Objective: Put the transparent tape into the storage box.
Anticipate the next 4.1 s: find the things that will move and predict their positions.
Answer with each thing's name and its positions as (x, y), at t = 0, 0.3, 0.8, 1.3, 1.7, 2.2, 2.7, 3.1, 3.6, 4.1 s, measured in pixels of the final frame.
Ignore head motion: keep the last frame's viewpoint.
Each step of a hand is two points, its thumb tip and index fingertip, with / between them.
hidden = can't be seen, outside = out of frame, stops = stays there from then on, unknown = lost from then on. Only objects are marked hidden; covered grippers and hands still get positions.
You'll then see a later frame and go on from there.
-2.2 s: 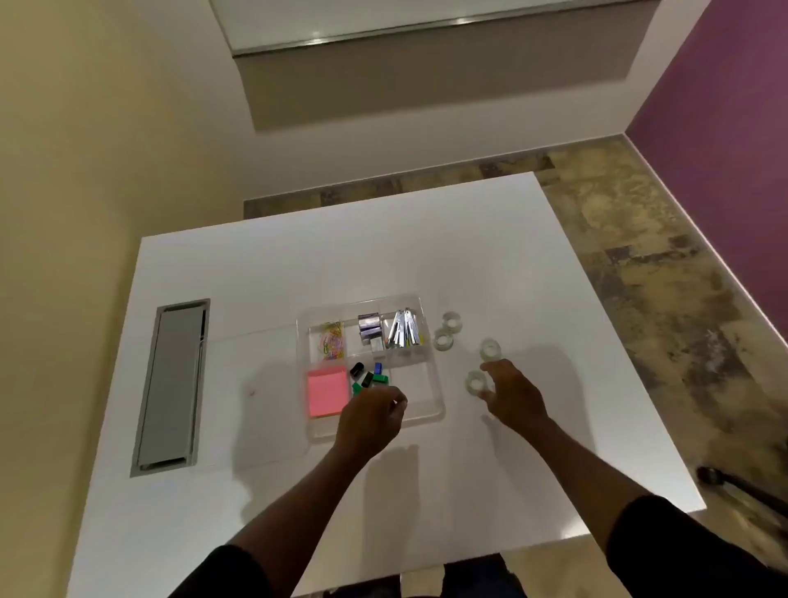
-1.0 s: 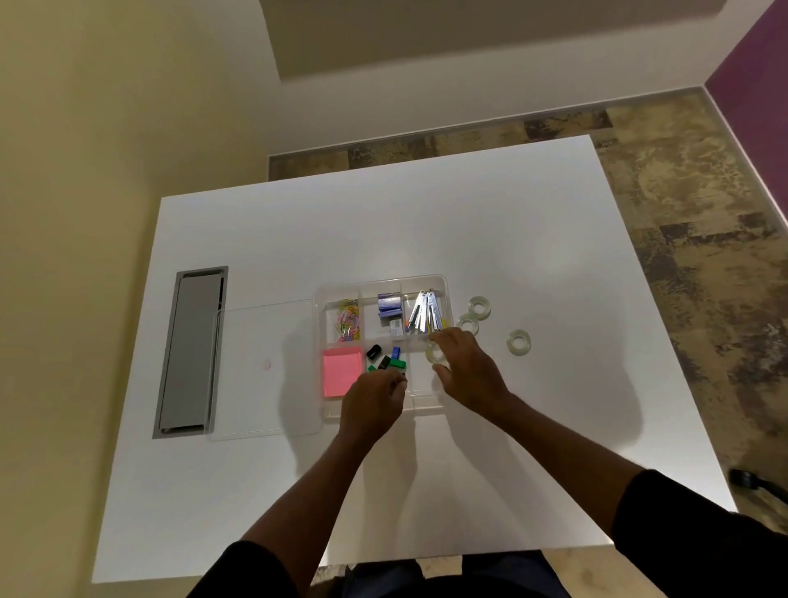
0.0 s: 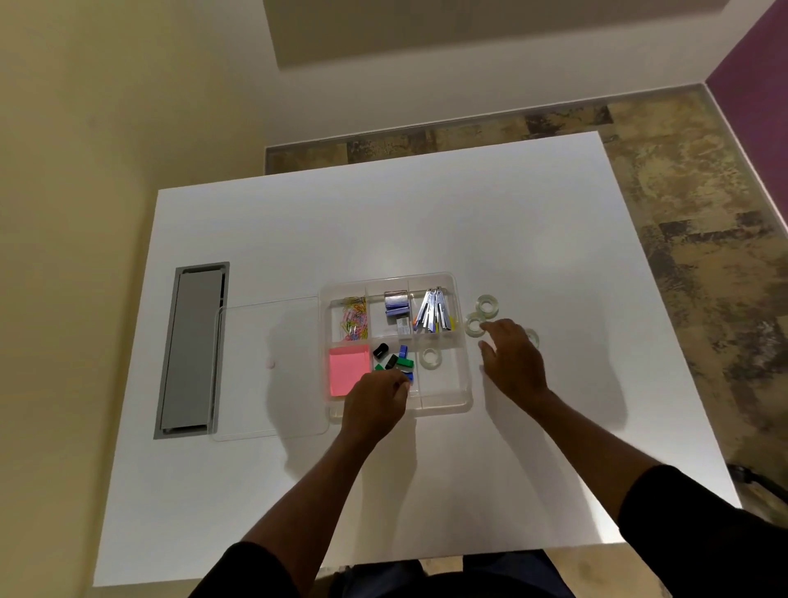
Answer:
transparent tape roll: (532, 338) (521, 345) (501, 359) (439, 355) (442, 358) stops
transparent tape roll: (475, 325) (475, 325) (475, 325) (475, 325) (475, 325) (473, 332) (470, 338) (467, 344) (450, 372) (449, 376)
right hand: (488, 348)/(487, 331) (525, 367)/(523, 341) (509, 369)/(502, 350) (446, 371)/(435, 348) (455, 366)/(443, 352) (489, 361)/(472, 326) (497, 371)/(488, 357) (468, 362)/(468, 338) (459, 386)/(453, 366) (483, 343)/(482, 318)

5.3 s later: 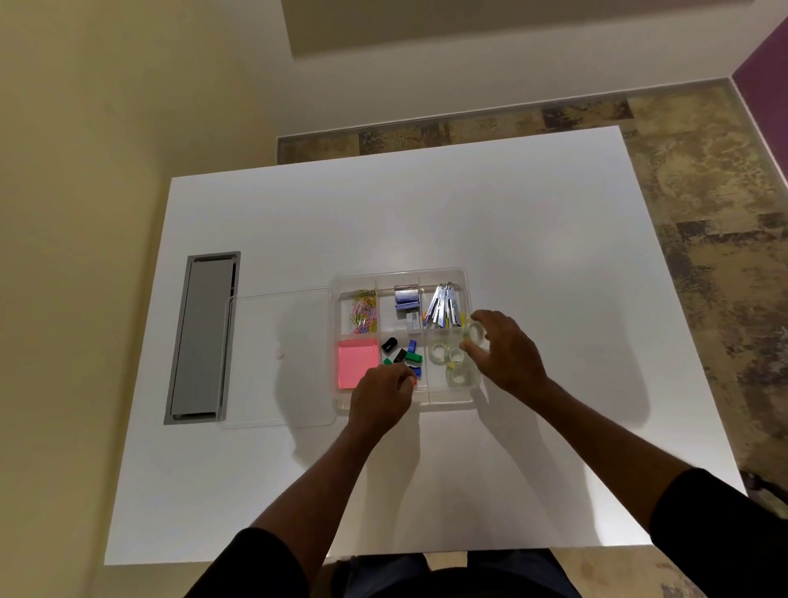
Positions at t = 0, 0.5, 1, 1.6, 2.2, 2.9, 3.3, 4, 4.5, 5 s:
transparent tape roll: (474, 333) (459, 338) (453, 345) (452, 342) (451, 342) (453, 344) (453, 344) hidden hidden hidden
left hand: (410, 377)/(413, 378) (408, 379)/(411, 378) (410, 381)/(413, 381) (407, 387)/(406, 375) (415, 401)/(413, 379) stops
right hand: (464, 348)/(474, 321) (461, 363)/(459, 341) (450, 373)/(449, 362) (441, 372)/(446, 363) (443, 373)/(444, 357) (473, 366)/(478, 369) (468, 372)/(462, 369) (452, 363)/(435, 346) (461, 374)/(449, 350) (461, 363)/(447, 340)

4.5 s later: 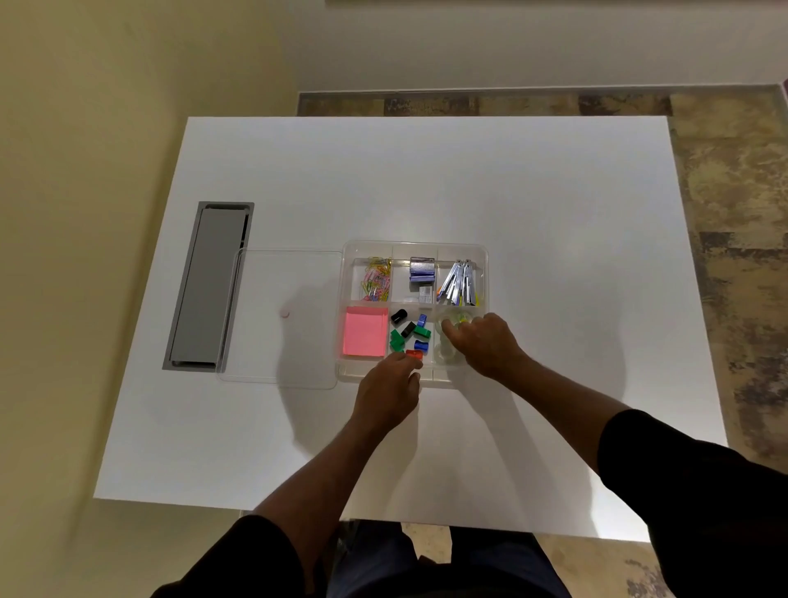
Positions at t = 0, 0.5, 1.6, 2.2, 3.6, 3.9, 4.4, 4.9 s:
left hand: (416, 373)/(420, 361) (418, 375)/(421, 362) (430, 389)/(436, 352) (428, 385)/(434, 354) stops
right hand: (469, 354)/(460, 328) (471, 343)/(459, 318) (459, 345)/(465, 340) (481, 326)/(484, 327) (464, 353)/(463, 352) (467, 351)/(469, 350) (467, 341)/(472, 326) (466, 340)/(469, 322)

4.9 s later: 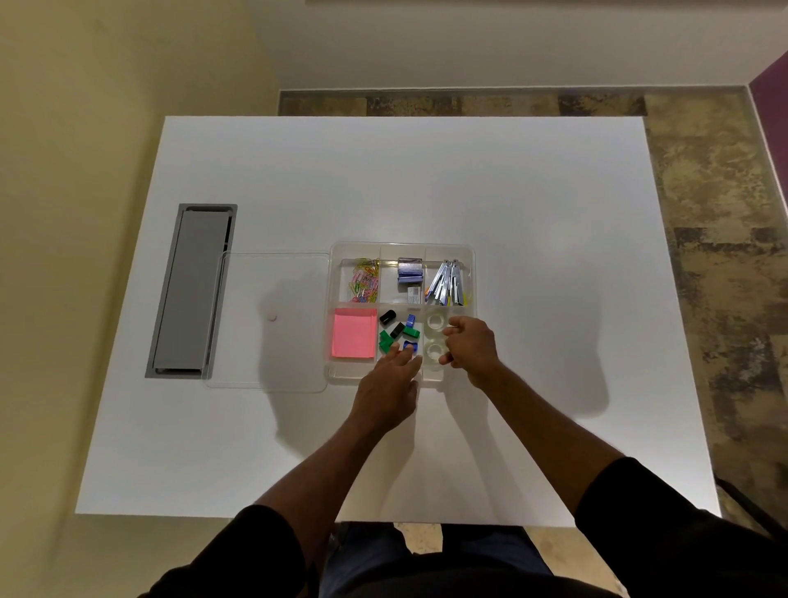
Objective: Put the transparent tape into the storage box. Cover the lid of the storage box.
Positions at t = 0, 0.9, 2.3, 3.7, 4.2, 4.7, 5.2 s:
clear plastic storage box lid: (272, 319) (272, 319) (266, 321) (210, 309) (234, 240) (361, 269) (395, 298)
left hand: (413, 383)/(418, 355) (412, 382)/(416, 352) (243, 389)/(223, 377) (106, 315)/(162, 319) (215, 299)/(221, 311) (279, 318)/(283, 308) (319, 335)/(314, 326)
right hand: (454, 339)/(457, 322) (457, 349)/(449, 349) (305, 409)/(303, 393) (268, 357)/(246, 334) (317, 244)/(315, 234) (446, 285)/(449, 269) (470, 307)/(479, 292)

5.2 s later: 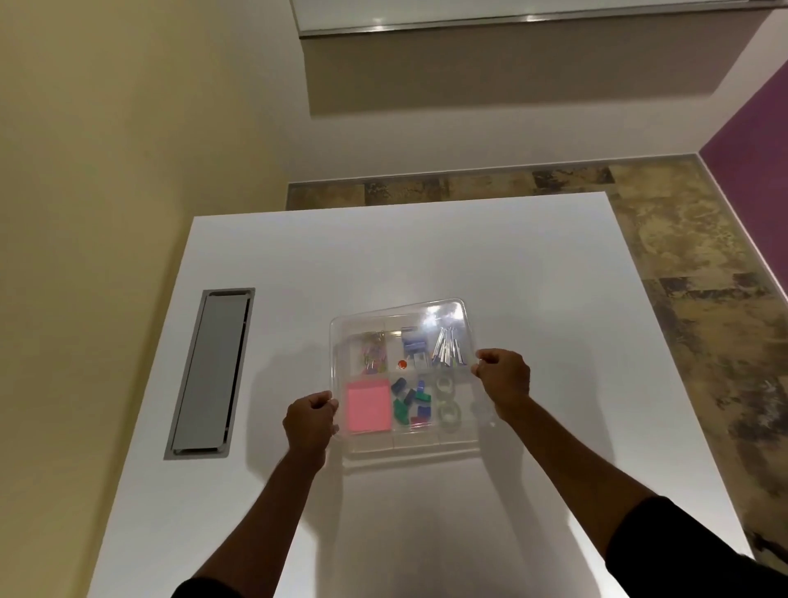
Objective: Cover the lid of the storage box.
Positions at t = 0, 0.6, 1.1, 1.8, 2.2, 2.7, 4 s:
left hand: (334, 406)/(329, 397) (341, 405)/(336, 397) (365, 412)/(329, 388) (409, 425)/(354, 390) (416, 412)/(362, 360) (392, 392)/(368, 322) (374, 436)/(348, 379)
right hand: (474, 370)/(480, 355) (480, 378)/(483, 366) (460, 396)/(494, 359) (431, 423)/(469, 383) (427, 420)/(462, 357) (447, 389)/(448, 310) (475, 433)/(474, 354)

